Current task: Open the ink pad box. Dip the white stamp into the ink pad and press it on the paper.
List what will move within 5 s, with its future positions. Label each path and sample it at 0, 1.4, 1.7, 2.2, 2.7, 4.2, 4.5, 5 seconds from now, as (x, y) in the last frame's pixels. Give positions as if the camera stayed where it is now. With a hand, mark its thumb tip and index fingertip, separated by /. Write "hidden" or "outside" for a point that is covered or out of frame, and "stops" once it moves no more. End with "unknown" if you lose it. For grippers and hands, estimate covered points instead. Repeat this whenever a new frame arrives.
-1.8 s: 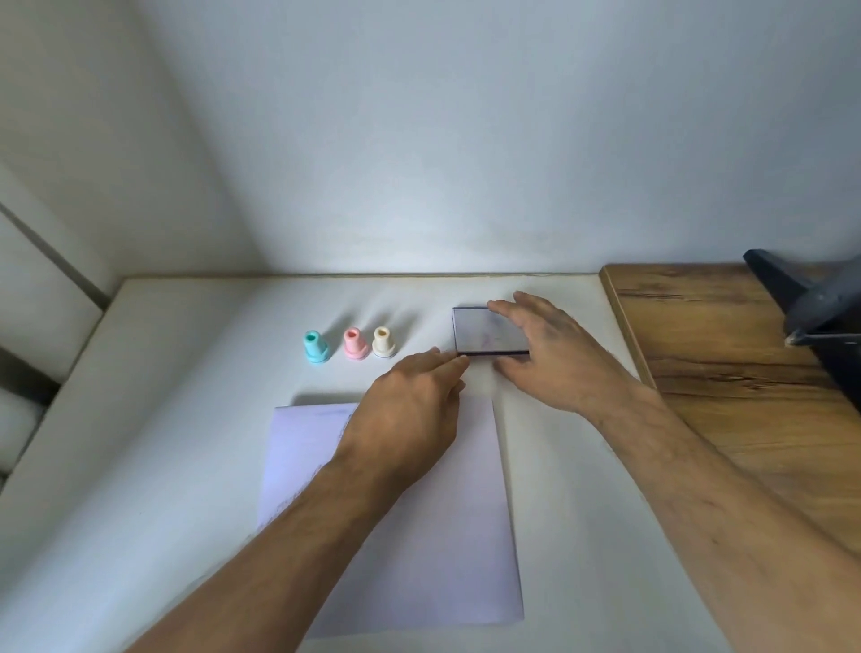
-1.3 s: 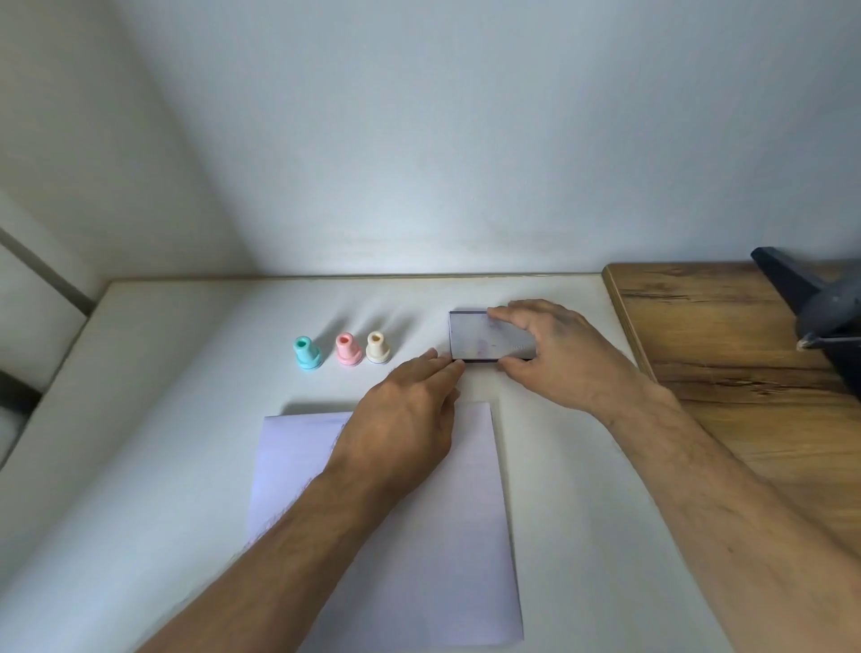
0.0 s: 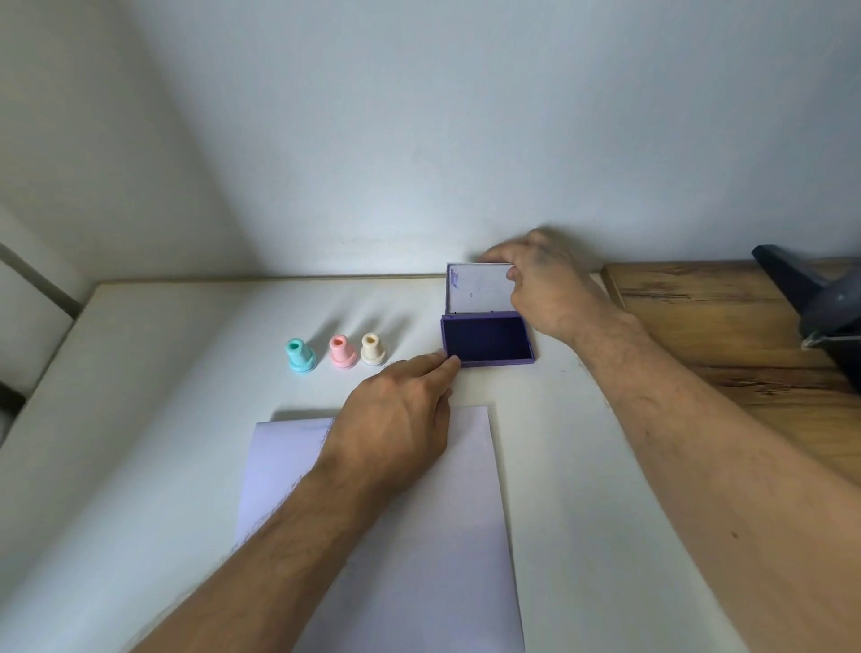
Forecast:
purple ink pad box with hinged lid: (487, 323) (463, 311) stops
white stamp: (373, 349) (373, 349) (371, 343) (383, 339) (426, 364) (394, 347) (396, 347) (398, 340)
white stamp cap: (373, 359) hidden hidden (369, 347) (408, 365) (377, 348) (378, 347) (372, 338)
left hand: (441, 393)/(454, 362) (311, 337)/(327, 318) (293, 332)/(302, 313) (325, 339)/(340, 334) (412, 394)/(406, 347) (391, 362)/(377, 326) (388, 361)/(380, 326) (381, 355)/(371, 314)
right hand: (524, 280)/(486, 256) (363, 332)/(373, 299) (365, 338)/(371, 316) (364, 345)/(372, 333) (421, 372)/(418, 355) (402, 347)/(400, 326) (404, 346)/(401, 329) (410, 339)/(402, 320)

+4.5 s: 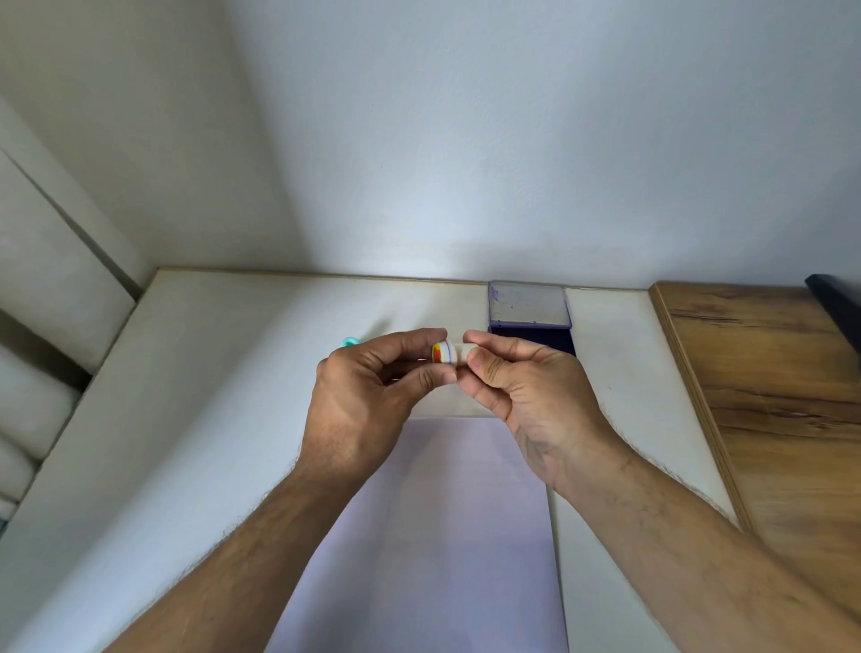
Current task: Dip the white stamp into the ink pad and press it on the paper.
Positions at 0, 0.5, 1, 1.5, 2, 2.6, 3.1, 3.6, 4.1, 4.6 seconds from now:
white stamp: (460, 354) (462, 348) (471, 339) (485, 340) (489, 339) (497, 337) (525, 337) (510, 341) (504, 347) (502, 347)
white stamp cap: (441, 353) (440, 345) (434, 359) (438, 383) (438, 387) (453, 382) stops
left hand: (453, 368)/(447, 333) (447, 362)/(442, 321) (450, 376)/(431, 354) (443, 391)/(454, 358) (447, 389)/(445, 356) (449, 377)/(453, 361) (456, 399)/(485, 362) (459, 384)/(470, 352) (435, 372)/(449, 339) (439, 380)/(455, 355)
right hand: (466, 354)/(465, 337) (473, 347)/(467, 328) (478, 349)/(468, 331) (494, 349)/(495, 335) (499, 347)/(501, 331) (511, 340)/(515, 326) (529, 330)/(533, 311) (512, 334)/(509, 332) (524, 342)/(503, 326) (506, 340)/(504, 324)

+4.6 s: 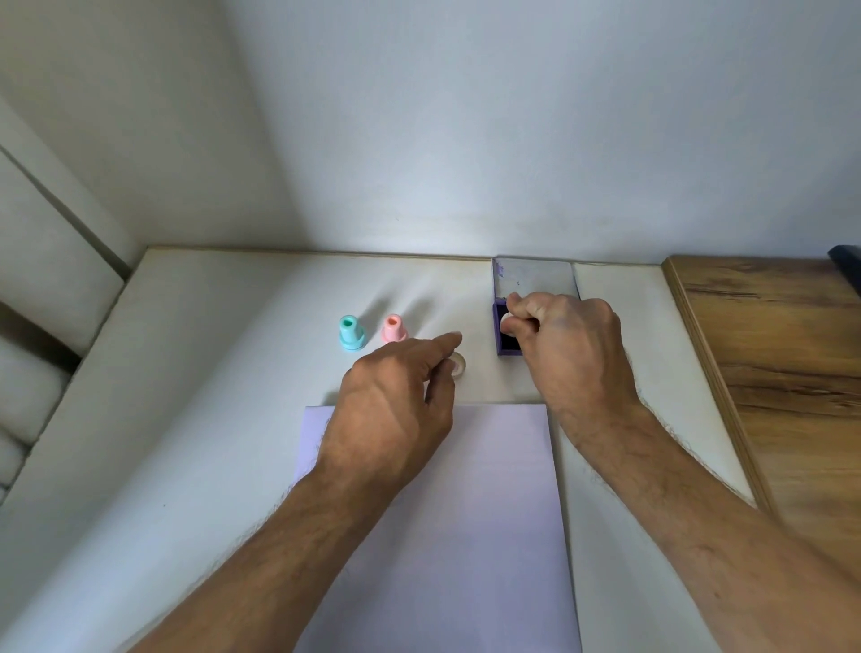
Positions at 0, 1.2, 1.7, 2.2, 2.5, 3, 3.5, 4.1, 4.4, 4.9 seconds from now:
white stamp: (509, 323) (509, 323) (523, 306) (471, 372) (467, 362) (429, 374) (448, 372) (445, 369) (454, 365) (380, 392)
left hand: (442, 358)/(459, 332) (446, 368)/(462, 348) (454, 367)/(469, 335) (382, 436)/(396, 379) (391, 411)/(397, 362) (358, 411)/(350, 379) (336, 424)/(344, 390) (352, 428)/(339, 395) stops
right hand: (513, 316)/(510, 300) (515, 318)/(507, 309) (522, 302)/(521, 284) (481, 380)/(471, 372) (478, 372)/(468, 359) (440, 376)/(440, 361) (455, 374)/(459, 358) (454, 371)/(458, 355) (466, 366)/(462, 344) (387, 381)/(394, 356)

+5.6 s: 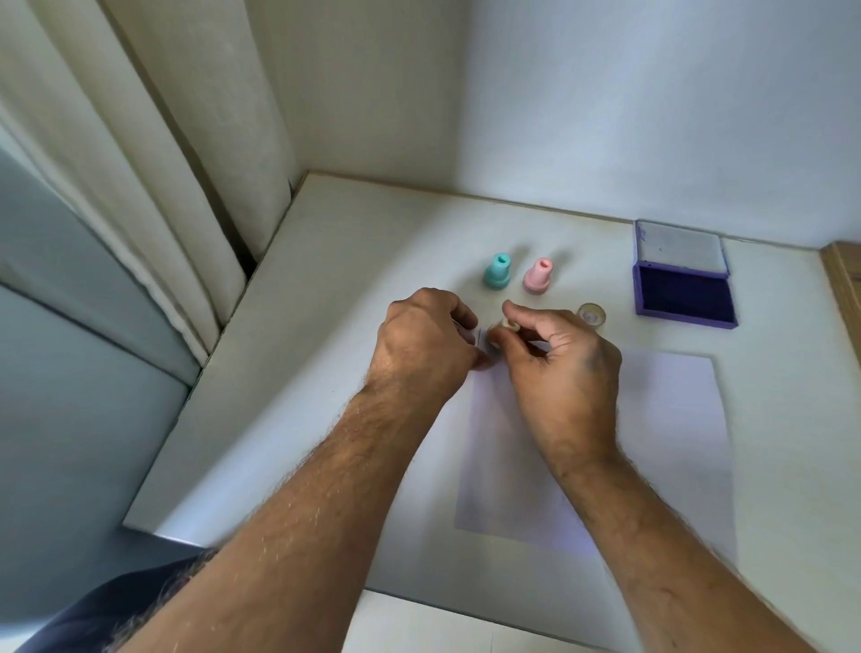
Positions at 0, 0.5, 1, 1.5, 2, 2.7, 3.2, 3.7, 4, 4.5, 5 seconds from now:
white stamp: (504, 331) (501, 335) (503, 334) (504, 333) (505, 332) (634, 354) (607, 333) (674, 312) (693, 304) (702, 294) (678, 290)
left hand: (492, 358)/(475, 327) (487, 359)/(477, 327) (488, 359)/(480, 330) (488, 361)/(482, 333) (490, 360)/(480, 329) (492, 325)/(479, 302) (523, 322)/(518, 297) (598, 306)/(607, 278) (617, 300)/(600, 271) (606, 287)/(612, 277) (608, 287)/(590, 281)
right hand: (497, 329)/(510, 297) (501, 335)/(491, 311) (513, 311)/(510, 311) (515, 309)/(510, 311) (525, 332)/(513, 309) (647, 366)/(647, 346) (614, 340)/(615, 326) (676, 317)/(685, 308) (694, 309)/(704, 304) (707, 299)/(714, 294) (677, 305)/(697, 282)

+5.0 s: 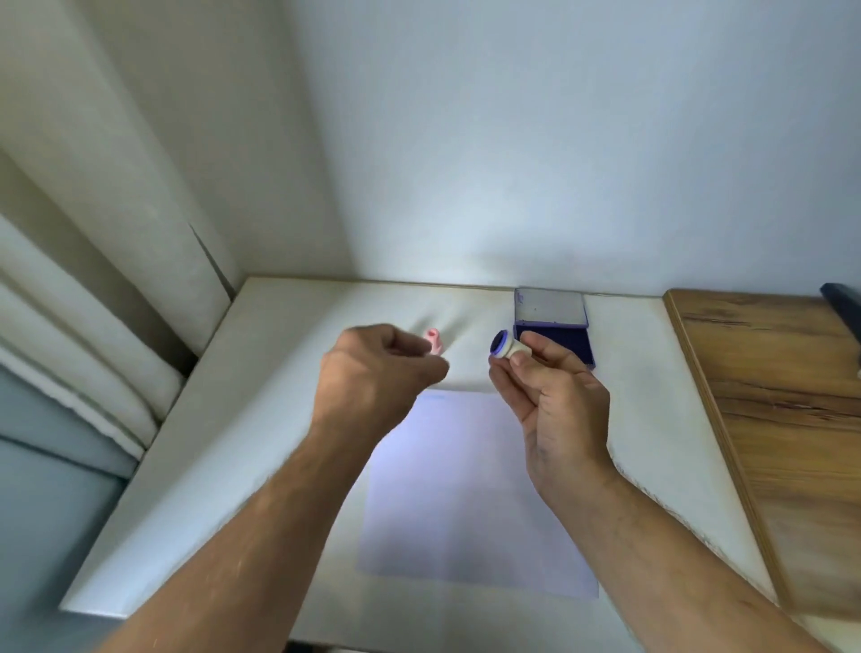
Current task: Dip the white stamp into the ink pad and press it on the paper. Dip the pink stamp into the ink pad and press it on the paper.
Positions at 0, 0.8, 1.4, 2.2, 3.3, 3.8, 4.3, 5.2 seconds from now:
white stamp: (509, 347) (484, 351) (480, 355) (472, 364) (469, 358) (469, 345) (471, 337) (471, 337)
pink stamp: (433, 339) (433, 339) (433, 339) (433, 339) (433, 339) (433, 339) (433, 339) (432, 309)
pink stamp cap: (431, 352) (431, 352) (431, 352) (431, 352) (431, 352) (431, 352) (431, 352) (420, 313)
left hand: (444, 353)/(434, 349) (457, 358)/(461, 331) (463, 369)/(464, 342) (458, 374)/(461, 353) (464, 378)/(460, 338) (419, 326)/(421, 307) (406, 328)/(414, 313) (399, 315)/(409, 304)
right hand: (510, 360)/(520, 340) (492, 367)/(492, 345) (482, 371)/(485, 347) (481, 376)/(483, 347) (482, 362)/(483, 355) (470, 334)/(473, 317) (470, 329)/(478, 301) (422, 298)/(436, 299)

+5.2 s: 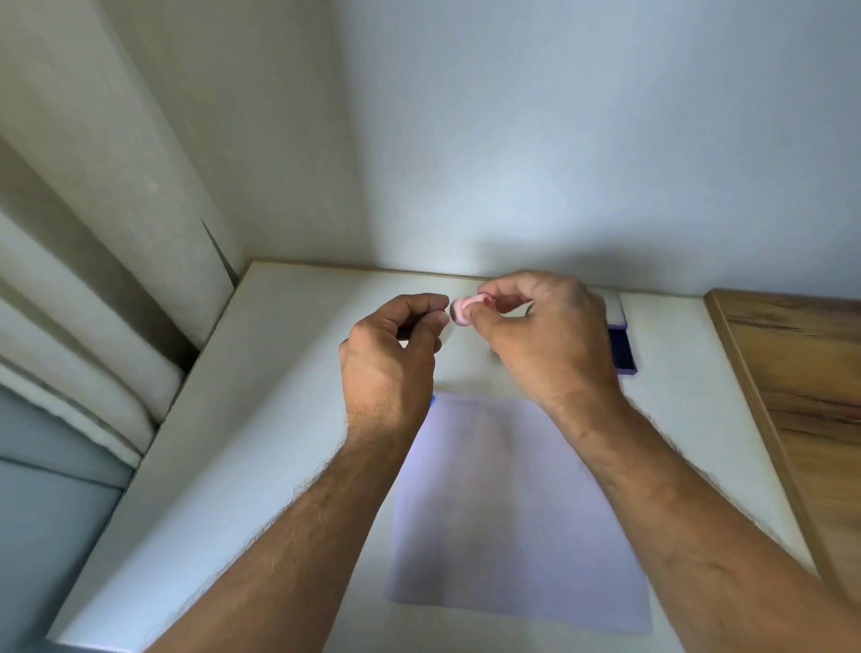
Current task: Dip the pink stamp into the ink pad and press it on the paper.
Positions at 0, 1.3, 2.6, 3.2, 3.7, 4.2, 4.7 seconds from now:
pink stamp: (472, 308) (524, 352) (565, 331) (567, 339) stops
pink stamp cap: (457, 312) (503, 351) (490, 338) (498, 352) (496, 352) (494, 352) (484, 348)
left hand: (434, 313)/(446, 302) (510, 372)/(507, 332) (499, 358)/(495, 322) (505, 371)/(506, 339) (505, 371)/(504, 337) (505, 374)/(501, 340) (498, 368)/(486, 332)
right hand: (463, 296)/(477, 297) (528, 351)/(524, 335) (573, 330)/(574, 307) (578, 338)/(564, 329) (586, 342)/(589, 326) (582, 337)/(573, 320) (583, 332)/(579, 329)

